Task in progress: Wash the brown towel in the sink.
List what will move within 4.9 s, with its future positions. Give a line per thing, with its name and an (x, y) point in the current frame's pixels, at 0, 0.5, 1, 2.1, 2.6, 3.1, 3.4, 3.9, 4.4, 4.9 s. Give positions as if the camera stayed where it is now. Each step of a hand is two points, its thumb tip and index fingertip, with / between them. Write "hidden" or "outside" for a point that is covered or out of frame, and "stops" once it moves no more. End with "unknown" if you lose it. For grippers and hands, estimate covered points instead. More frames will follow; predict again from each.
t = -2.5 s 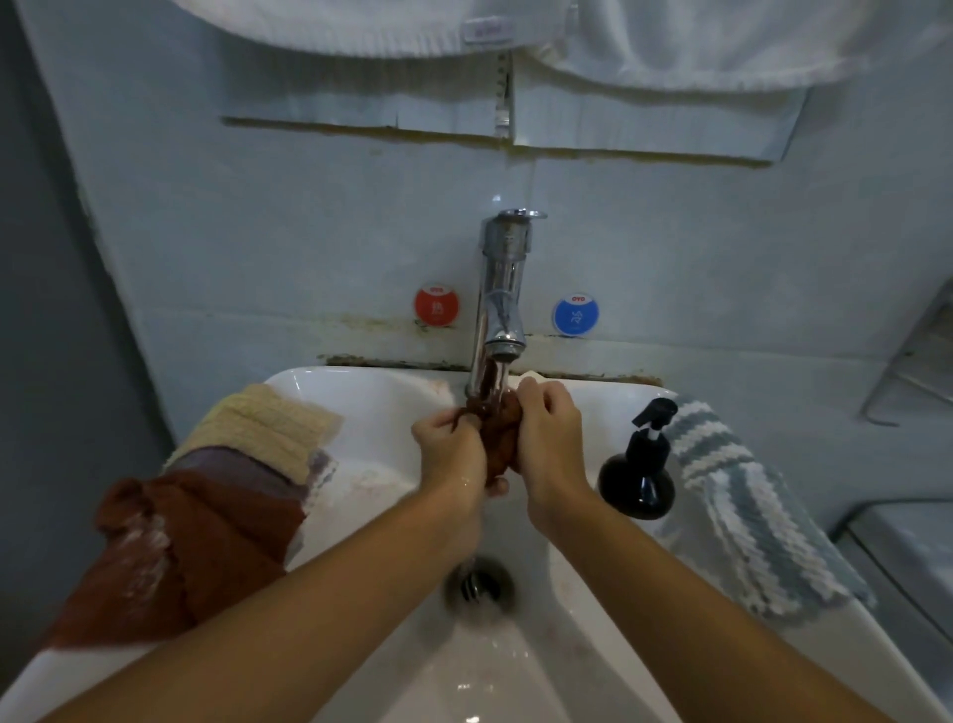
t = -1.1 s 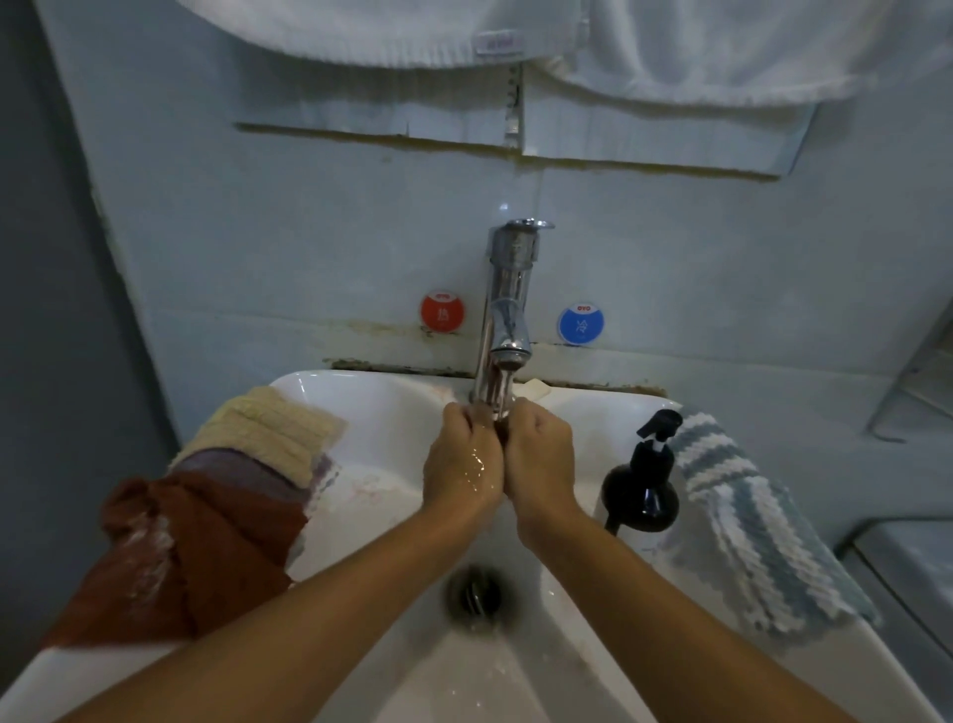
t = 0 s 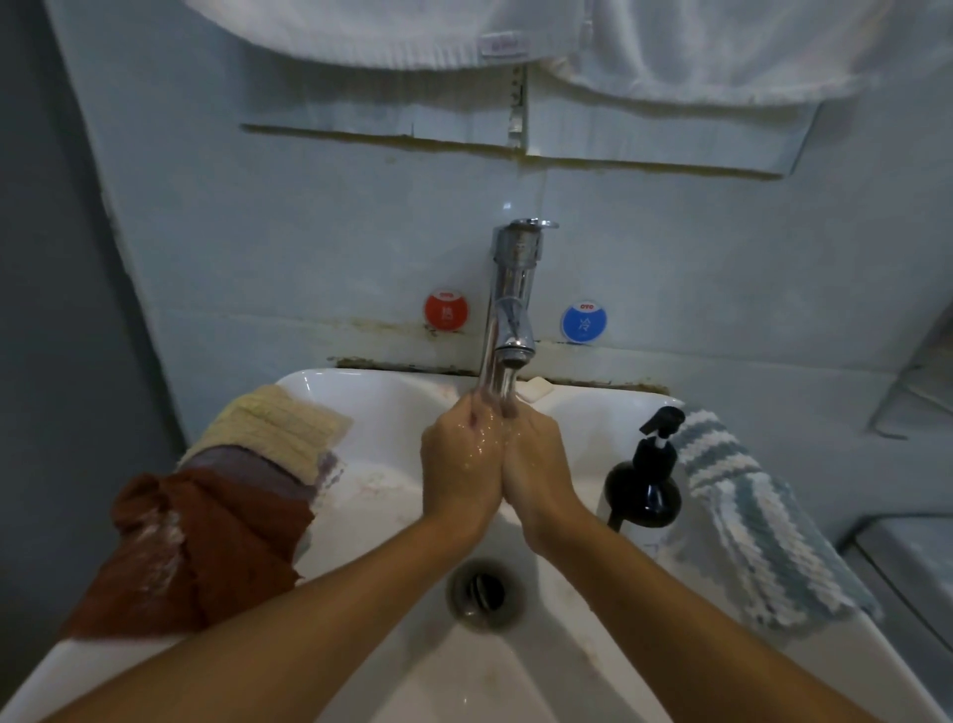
small brown towel: hidden (496, 420) (495, 437) hidden (512, 434) (504, 439) (518, 429) (500, 421) (497, 424) (493, 427)
left hand: (483, 393)/(505, 412) (427, 384)/(437, 391) (464, 387)/(479, 406) (486, 396)/(506, 423) (490, 387)/(502, 395) (478, 399)/(501, 431) (460, 388)/(489, 413) (456, 385)/(484, 400) (478, 400)/(497, 428) (463, 344)/(448, 352)
right hand: (492, 400)/(469, 421) (509, 378)/(475, 398) (501, 379)/(478, 411) (516, 394)/(483, 425) (516, 397)/(481, 422) (499, 406)/(479, 441) (585, 294)/(594, 245) (553, 339)/(565, 270) (497, 404)/(477, 443) (495, 355)/(479, 393)

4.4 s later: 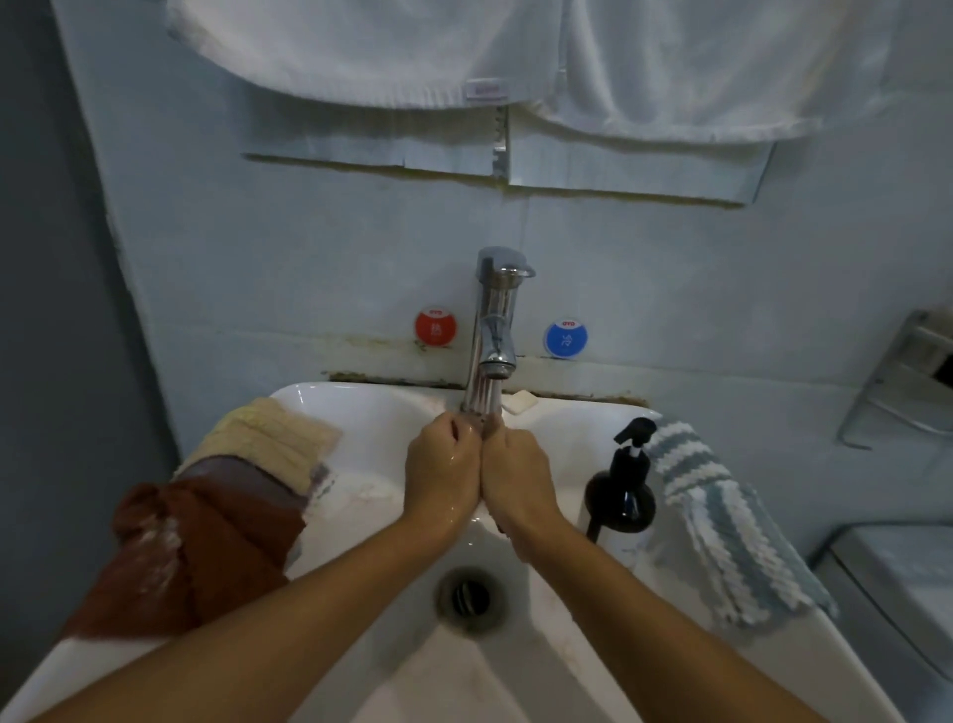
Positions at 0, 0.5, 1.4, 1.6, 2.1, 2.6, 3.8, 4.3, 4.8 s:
small brown towel: (482, 435) (478, 438) (473, 490) (451, 475) (445, 464) (471, 450) (448, 474) (456, 466) (474, 465)
left hand: (464, 412)/(482, 439) (450, 359)/(436, 366) (445, 379)/(453, 356) (433, 356)/(444, 340) (441, 324)/(432, 305) (421, 303)/(435, 304) (433, 394)/(440, 409) (419, 375)/(403, 386) (447, 442)/(460, 398)
right hand: (483, 417)/(463, 454) (480, 370)/(465, 406) (483, 444)/(471, 413) (450, 439)/(456, 444) (482, 380)/(484, 367) (546, 338)/(513, 350) (480, 438)/(485, 423) (493, 413)/(518, 386) (514, 404)/(511, 376)

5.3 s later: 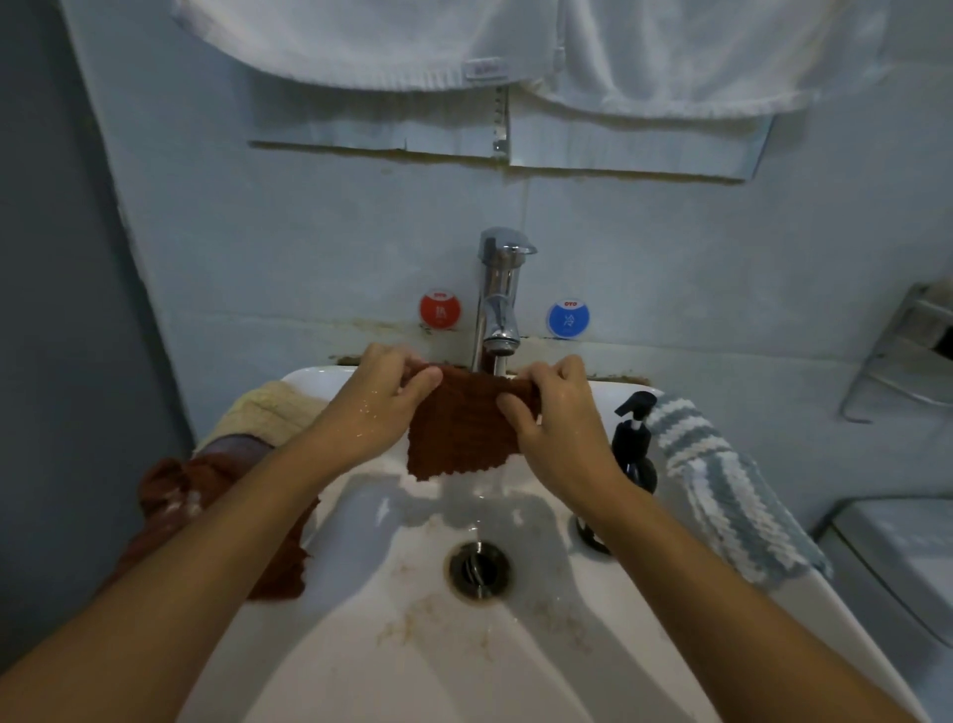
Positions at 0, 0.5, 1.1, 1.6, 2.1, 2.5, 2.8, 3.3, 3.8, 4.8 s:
small brown towel: (463, 422) (460, 445) (467, 409) (472, 437) (459, 439) (467, 450) (496, 423) (487, 445) (479, 467) (475, 468)
left hand: (438, 365)/(436, 380) (443, 381)/(446, 392) (433, 389)/(446, 383) (434, 405)/(450, 388) (448, 417)/(458, 394) (461, 409)/(467, 400) (452, 455)/(502, 390) (470, 484)/(479, 482) (464, 478)/(470, 474) (446, 499)/(464, 505)
right hand: (500, 387)/(506, 386) (480, 446)/(492, 405) (500, 400)/(503, 380) (494, 414)/(497, 414) (448, 479)/(449, 461) (464, 486)/(472, 487) (477, 471)/(496, 464) (479, 467)/(478, 467) (481, 463)/(496, 473) (466, 455)/(481, 461)

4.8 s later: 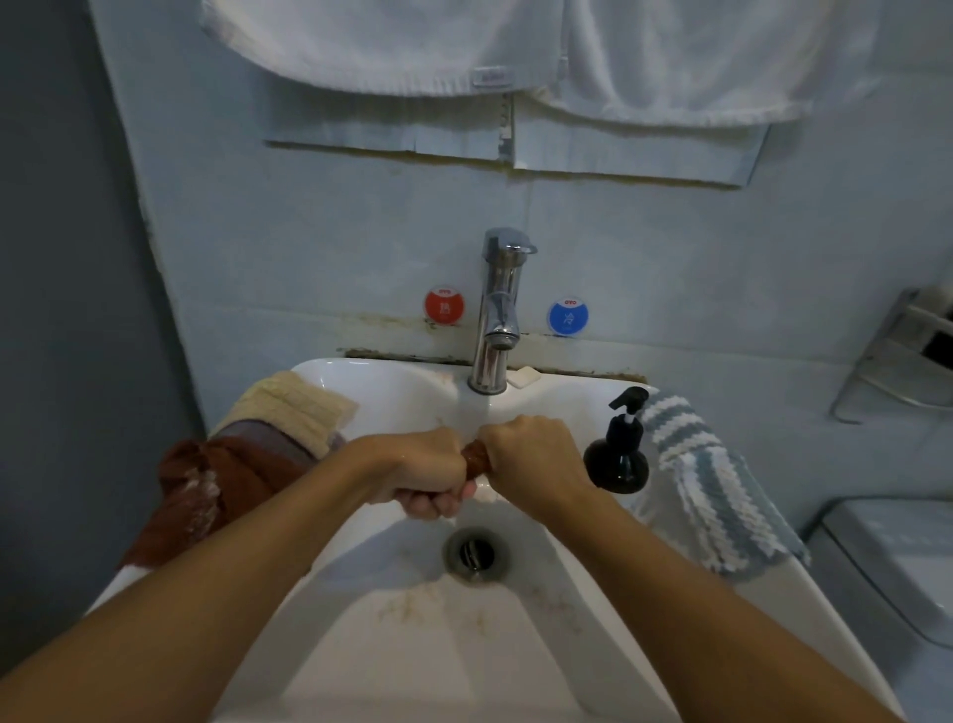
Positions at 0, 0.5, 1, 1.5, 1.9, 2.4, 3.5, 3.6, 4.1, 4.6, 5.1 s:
small brown towel: (475, 458) (471, 461) (468, 459) (485, 426) (483, 428) (480, 423) (473, 441) (476, 436) (699, 565) (816, 632) (774, 568)
left hand: (447, 486)/(464, 491) (448, 493)/(463, 493) (425, 494)/(454, 481) (426, 410)/(424, 394) (470, 394)/(478, 408) (454, 392)/(465, 396) (425, 371)/(444, 374) (418, 368)/(433, 373) (472, 363)/(466, 361) (472, 372)/(470, 373) (492, 401)/(486, 405)
right hand: (467, 445)/(481, 452) (472, 452)/(476, 454) (463, 462)/(482, 463) (471, 457)/(487, 457) (462, 434)/(480, 431) (480, 434)/(479, 428) (486, 395)/(504, 393) (488, 392)/(515, 378) (670, 465)/(690, 419) (807, 537)/(857, 523) (729, 543)/(761, 548)

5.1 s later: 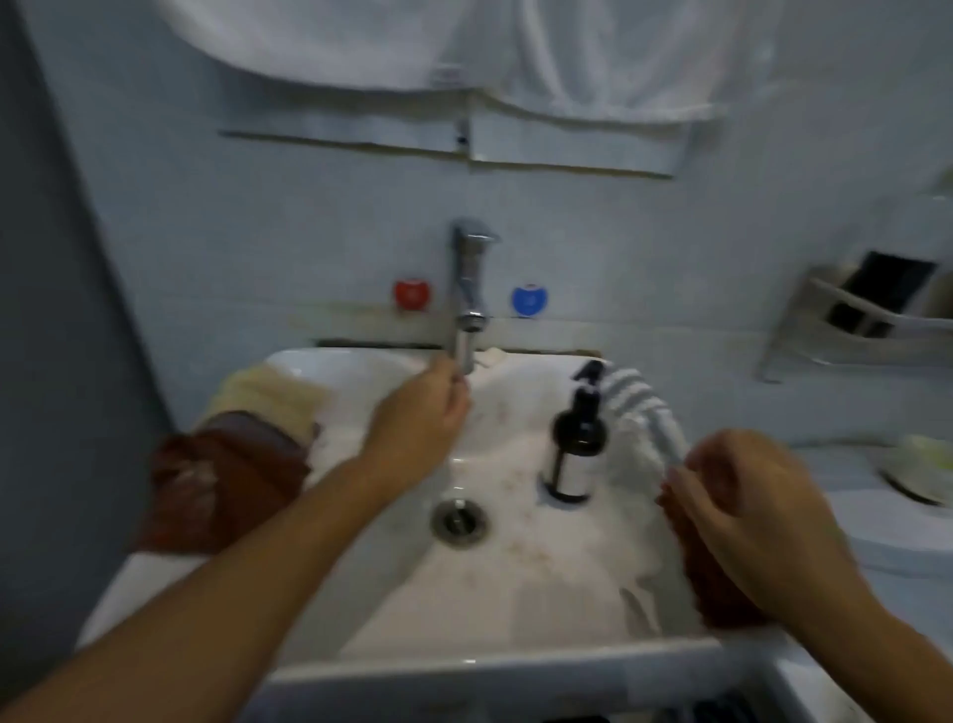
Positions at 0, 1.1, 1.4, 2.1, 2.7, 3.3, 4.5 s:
brown towel with white stain: (220, 489) (185, 482) (270, 468) (393, 439) (388, 498) (414, 444) (420, 439)
left hand: (463, 379)/(456, 384) (151, 449)/(194, 441) (250, 392)/(233, 419) (397, 330)/(403, 329) (428, 413)/(425, 406) (463, 522)/(477, 503) (422, 327)/(409, 364)
right hand: (669, 484)/(693, 485) (232, 417)/(228, 411) (282, 392)/(280, 401) (433, 390)/(435, 375) (450, 407)/(415, 391) (430, 381)/(427, 365) (440, 378)/(434, 361)

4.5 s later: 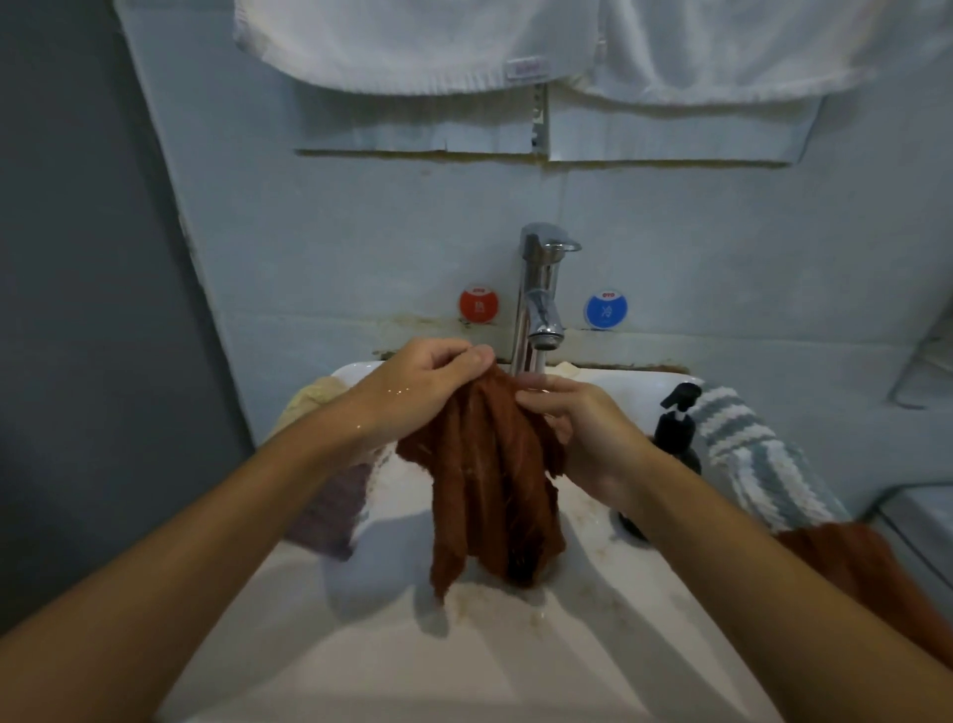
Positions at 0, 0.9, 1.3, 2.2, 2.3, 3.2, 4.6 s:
brown towel with white stain: (491, 470) (430, 401) (446, 428) (466, 434) (465, 428) (459, 414) (531, 474)
left hand: (495, 346)/(480, 386) (378, 339)/(430, 347) (370, 337)/(416, 351) (376, 375)/(381, 355) (376, 383)/(381, 358) (352, 378)/(349, 351) (525, 431)/(520, 436)
right hand: (512, 400)/(505, 380) (477, 460)/(469, 491) (549, 399)/(528, 405) (549, 382)/(539, 373) (546, 399)/(542, 379) (564, 359)/(551, 333) (537, 381)/(521, 390)

